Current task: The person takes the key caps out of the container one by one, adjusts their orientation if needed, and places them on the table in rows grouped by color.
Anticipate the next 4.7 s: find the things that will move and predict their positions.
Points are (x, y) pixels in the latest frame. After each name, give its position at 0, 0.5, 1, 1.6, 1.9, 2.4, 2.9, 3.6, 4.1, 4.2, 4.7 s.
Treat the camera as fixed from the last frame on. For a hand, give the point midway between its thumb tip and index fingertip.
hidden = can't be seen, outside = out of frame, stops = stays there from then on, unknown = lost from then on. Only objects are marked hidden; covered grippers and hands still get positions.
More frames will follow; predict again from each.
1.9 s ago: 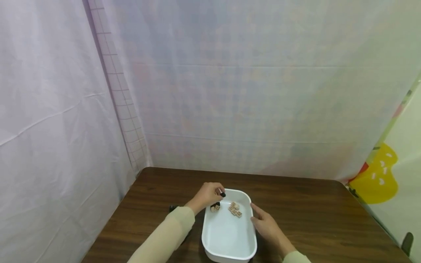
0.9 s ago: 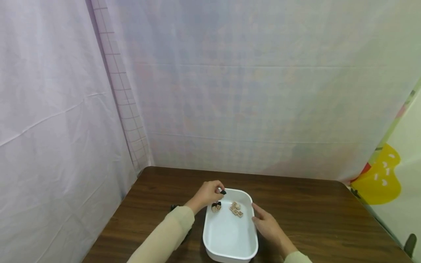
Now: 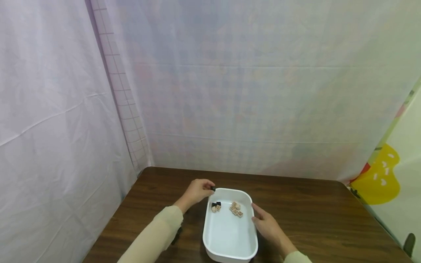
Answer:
black key cap: (213, 188) (184, 188) (167, 200) (169, 207) stops
left hand: (220, 187) (192, 187) (175, 200) (176, 206) (177, 206) (186, 193) (216, 192) (222, 201) stops

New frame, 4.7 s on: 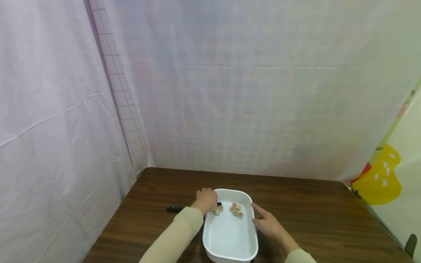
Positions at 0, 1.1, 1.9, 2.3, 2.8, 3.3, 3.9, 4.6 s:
black key cap: hidden (221, 191) (217, 188) (205, 186) (181, 191) (164, 201) (164, 208) (165, 209)
left hand: (220, 202) (228, 191) (226, 187) (214, 185) (188, 189) (172, 200) (171, 206) unknown

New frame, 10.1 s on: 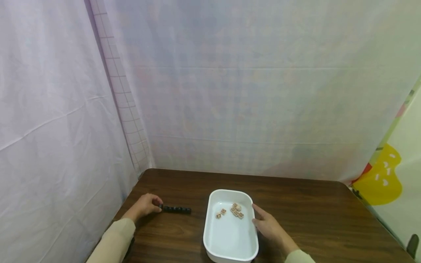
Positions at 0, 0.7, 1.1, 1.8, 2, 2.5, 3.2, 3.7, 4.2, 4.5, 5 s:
beige key cap: (218, 216) (218, 216) (218, 216) (218, 216) (218, 216) (218, 216) (218, 216) (218, 214) (221, 211) (229, 202) (262, 201)
left hand: (169, 206) (170, 205) (181, 191) (213, 213) (215, 217) stops
right hand: (258, 211) (258, 210) (258, 210) (258, 211) (258, 210) (257, 205) (231, 205) (223, 211) (227, 209) (234, 200) (265, 197)

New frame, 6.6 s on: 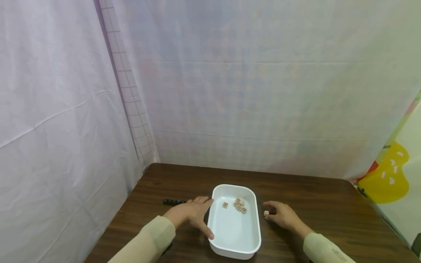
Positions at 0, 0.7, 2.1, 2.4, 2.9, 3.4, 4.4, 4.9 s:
beige key cap: (226, 205) (226, 205) (226, 205) (225, 205) (228, 206) (228, 202) (274, 197) (275, 213)
right hand: (268, 208) (257, 191) (231, 200) (231, 203) (231, 206) (230, 202) (276, 195) (279, 211)

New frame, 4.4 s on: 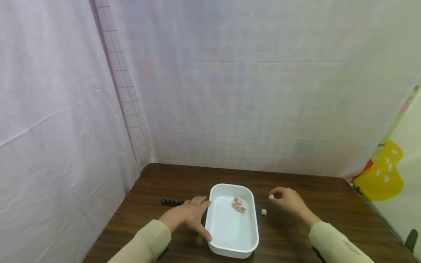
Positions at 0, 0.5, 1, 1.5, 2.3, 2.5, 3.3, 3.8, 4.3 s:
beige key cap: (272, 197) (273, 212) (270, 214) (269, 213) (269, 213) (269, 213) hidden hidden hidden
right hand: (274, 194) (277, 210) (275, 212) (273, 211) (268, 201) (265, 198) (247, 195) (244, 198) (245, 199)

